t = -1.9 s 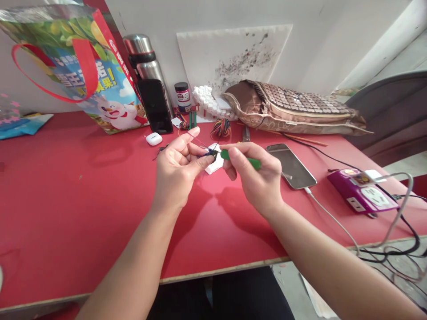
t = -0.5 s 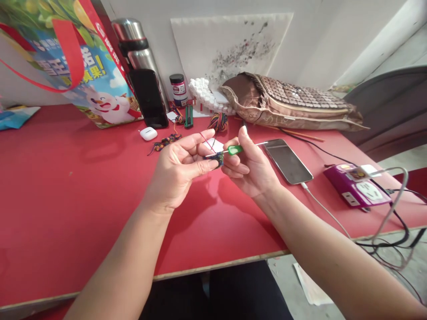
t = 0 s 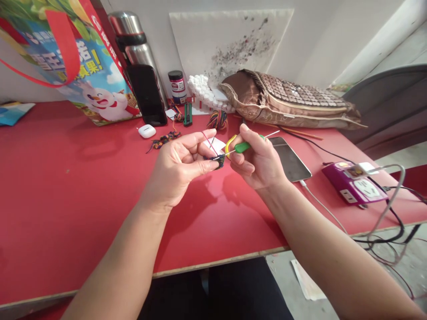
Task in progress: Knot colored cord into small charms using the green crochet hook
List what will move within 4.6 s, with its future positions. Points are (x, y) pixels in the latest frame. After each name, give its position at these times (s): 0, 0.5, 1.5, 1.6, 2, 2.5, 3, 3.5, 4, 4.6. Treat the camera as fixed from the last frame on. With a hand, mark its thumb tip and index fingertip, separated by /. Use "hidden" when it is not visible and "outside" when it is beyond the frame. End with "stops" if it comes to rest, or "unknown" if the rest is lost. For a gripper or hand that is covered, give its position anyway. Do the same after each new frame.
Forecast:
green crochet hook: (247, 145) (253, 142) (254, 143) (253, 144) (247, 151) (239, 162) (218, 171) (231, 173) (230, 164) (237, 163)
knotted cord charm in progress: (220, 160) (219, 162) (215, 158) (214, 157) (210, 156) (203, 150) stops
left hand: (228, 162)/(220, 135) (229, 164)/(219, 136) (226, 158)/(212, 136) (226, 157)/(210, 137) (219, 155)/(205, 140) (208, 149)/(198, 135) (213, 148)/(199, 134) (210, 147)/(202, 128) (207, 146)/(199, 126) (204, 148)/(201, 128)
right hand: (242, 108)/(233, 147) (248, 104)/(237, 145) (246, 110)/(236, 144) (246, 113)/(236, 144) (237, 123)/(227, 155) (214, 152)/(211, 158) (203, 163)/(196, 156) (212, 158)/(208, 162) (209, 158)/(206, 155) (214, 156)/(210, 161)

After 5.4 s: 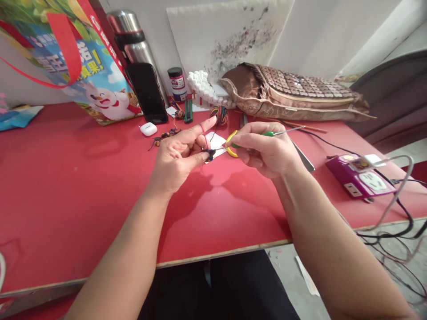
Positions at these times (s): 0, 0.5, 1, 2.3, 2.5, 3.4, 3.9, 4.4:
green crochet hook: (254, 139) (251, 137) (240, 140) (236, 140) (239, 161) (235, 137) (235, 137) (198, 127)
knotted cord charm in progress: (210, 155) (211, 148) (210, 143) (211, 146) (217, 185) (203, 143) (202, 137) (174, 130)
left hand: (215, 153)/(213, 124) (216, 146)/(208, 120) (214, 143)/(200, 121) (214, 142)/(209, 122) (222, 174)/(235, 145) (207, 131)/(210, 128) (209, 129)/(206, 127) (177, 123)/(173, 123)
right hand: (229, 138)/(237, 146) (228, 133)/(237, 143) (231, 124)/(225, 141) (227, 128)/(218, 138) (243, 151)/(225, 162) (222, 130)/(220, 132) (222, 129)/(219, 130) (226, 135)/(230, 119)

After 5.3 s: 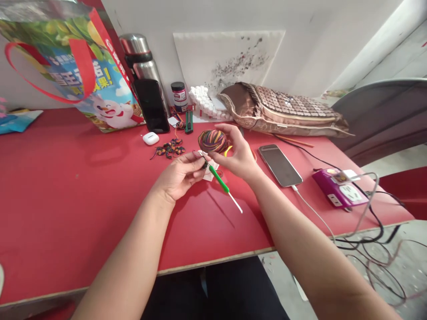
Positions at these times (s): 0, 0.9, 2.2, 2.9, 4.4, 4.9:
green crochet hook: (219, 180) (156, 146) (122, 136) (159, 150) (218, 166) (225, 156)
knotted cord charm in progress: (204, 162) (140, 139) (111, 135) (146, 140) (196, 152) (198, 153)
ball of multicolored cord: (213, 141) (230, 135) (236, 134) (200, 131) stops
left hand: (206, 159)/(203, 159) (143, 135)/(137, 135) (110, 137)/(99, 134) (155, 132)/(143, 135) (200, 145)/(197, 147) (202, 154)/(199, 145)
right hand: (207, 155)/(213, 130) (222, 149)/(224, 120) (244, 117)/(232, 132) unknown

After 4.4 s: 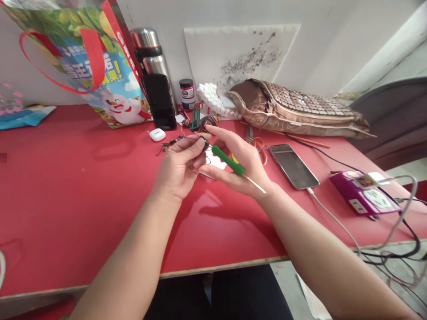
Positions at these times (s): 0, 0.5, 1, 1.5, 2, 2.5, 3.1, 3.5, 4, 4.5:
green crochet hook: (228, 160) (237, 149) (234, 143) (227, 150) (227, 150) (230, 149) (233, 147) (233, 145) (241, 143) (247, 143)
left hand: (209, 138)/(205, 139) (212, 146)/(209, 137) (208, 139)/(202, 130) (209, 142)/(197, 127) (207, 143)/(200, 129) (205, 143)/(199, 127) (205, 142)/(197, 125) (205, 142)/(194, 122) (203, 145)/(194, 121) (207, 153)/(201, 125)
right hand: (199, 171)/(200, 130) (225, 138)/(222, 140) (224, 136)/(220, 139) (214, 146)/(212, 146) (213, 146)/(210, 143) (214, 147)/(211, 143) (218, 141)/(215, 140) (219, 139)/(216, 139) (224, 137)/(221, 138) (226, 139)/(228, 142)

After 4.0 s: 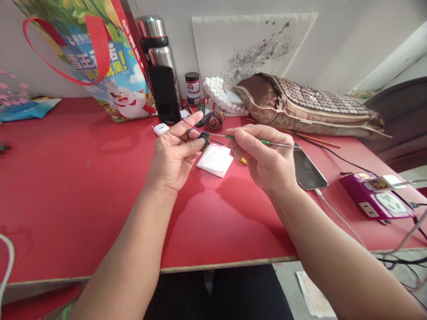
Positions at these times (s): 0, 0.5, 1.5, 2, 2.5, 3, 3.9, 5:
green crochet hook: (250, 140) (257, 139) (242, 140) stops
knotted cord charm in progress: (204, 140) (206, 146) (217, 146) (215, 142) stops
left hand: (210, 140)/(200, 115) (214, 149)/(209, 119) (223, 145)/(213, 120) (218, 136)/(208, 119) (220, 138)/(208, 116) (220, 138)/(209, 117) (217, 140)/(209, 117) (216, 134)/(201, 110)
right hand: (232, 132)/(229, 134) (235, 135)/(236, 138) (233, 119)/(227, 133) (231, 126)/(224, 133) (228, 131)/(221, 135) (232, 129)/(224, 135) (232, 129)/(227, 138) (230, 130)/(222, 135)

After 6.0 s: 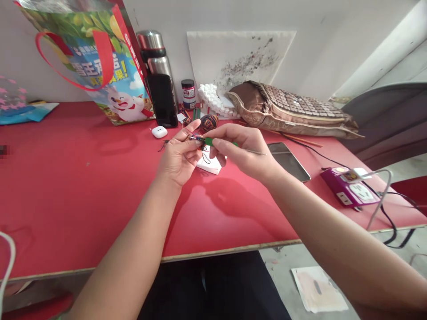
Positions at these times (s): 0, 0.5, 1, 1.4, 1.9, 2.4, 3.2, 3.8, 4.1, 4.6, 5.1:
green crochet hook: (222, 143) (228, 141) (229, 140) (227, 142) (227, 144) (225, 146) (228, 145) (230, 144) (232, 144) stops
right hand: (212, 142)/(207, 142) (227, 138)/(218, 137) (227, 133)/(218, 133) (225, 137)/(216, 137) (221, 138)/(212, 136) (218, 145)/(209, 136) (222, 142)/(214, 134) (225, 141)/(217, 134) stops

